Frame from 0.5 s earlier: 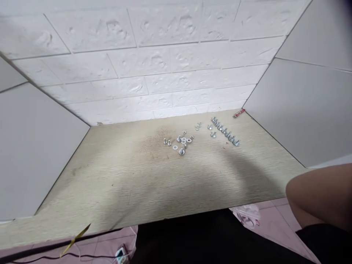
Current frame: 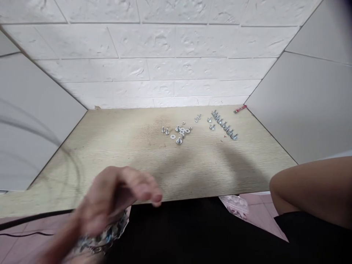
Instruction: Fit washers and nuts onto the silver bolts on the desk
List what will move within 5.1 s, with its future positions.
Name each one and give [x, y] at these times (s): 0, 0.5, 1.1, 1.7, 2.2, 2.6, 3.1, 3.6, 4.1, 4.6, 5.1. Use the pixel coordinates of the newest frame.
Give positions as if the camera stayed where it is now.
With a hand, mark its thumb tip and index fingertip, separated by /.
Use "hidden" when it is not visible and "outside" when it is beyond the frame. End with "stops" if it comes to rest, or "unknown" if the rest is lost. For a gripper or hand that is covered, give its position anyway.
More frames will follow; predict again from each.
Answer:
silver bolt: [196, 120] [196, 120] [197, 121] hidden hidden hidden [175, 122] stops

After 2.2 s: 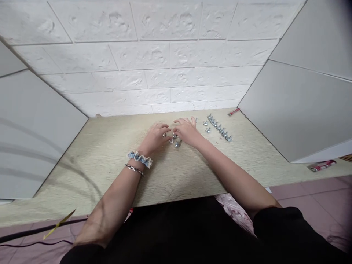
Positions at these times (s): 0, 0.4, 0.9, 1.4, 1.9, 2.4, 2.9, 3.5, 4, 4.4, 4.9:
left hand: [172, 138]/[172, 132] [165, 126]/[167, 121] [170, 129]/[172, 123] [174, 131]/[175, 123] [175, 130]/[176, 125] stops
right hand: [175, 132]/[173, 135] [175, 130]/[171, 130] [175, 125]/[173, 126] unknown

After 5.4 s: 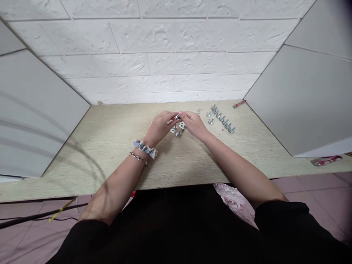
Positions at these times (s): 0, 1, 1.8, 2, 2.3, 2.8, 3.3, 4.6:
right hand: [179, 111]/[177, 120] [178, 111]/[178, 121] [179, 112]/[181, 120] [181, 115]/[179, 107] [182, 108]/[182, 121] [181, 110]/[180, 110] [178, 112]/[182, 121] [178, 112]/[184, 122]

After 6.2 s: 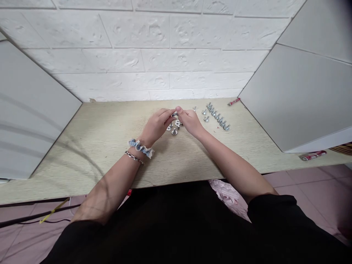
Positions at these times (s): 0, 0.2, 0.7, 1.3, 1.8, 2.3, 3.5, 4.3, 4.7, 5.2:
right hand: [176, 106]/[185, 121] [175, 107]/[183, 121] [177, 116]/[178, 111] [177, 104]/[187, 120] [175, 108]/[179, 117] [176, 114]/[176, 113] [175, 106]/[179, 118] [181, 111]/[183, 110] [177, 103]/[183, 121] [175, 108]/[176, 116]

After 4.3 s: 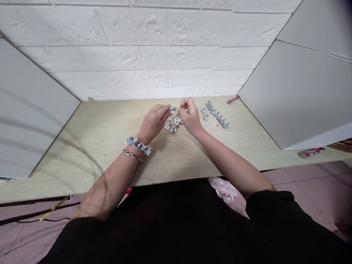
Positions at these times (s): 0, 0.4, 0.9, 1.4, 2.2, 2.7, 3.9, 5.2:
right hand: [179, 109]/[181, 108] [175, 101]/[182, 119] [173, 106]/[175, 114] [175, 111]/[176, 109] [173, 106]/[175, 114] [179, 110]/[179, 103] [174, 111]/[174, 106] [173, 104]/[175, 112]

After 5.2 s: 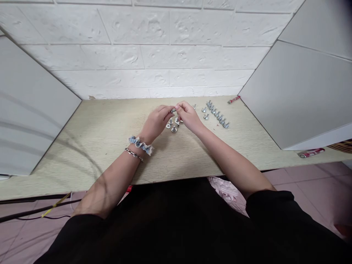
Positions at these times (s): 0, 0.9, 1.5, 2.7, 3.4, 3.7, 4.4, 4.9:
right hand: [174, 104]/[176, 111] [179, 98]/[184, 117] [174, 104]/[176, 109] [175, 100]/[179, 114] [184, 101]/[183, 109] [181, 95]/[183, 117] [176, 100]/[178, 111] [177, 104]/[178, 106]

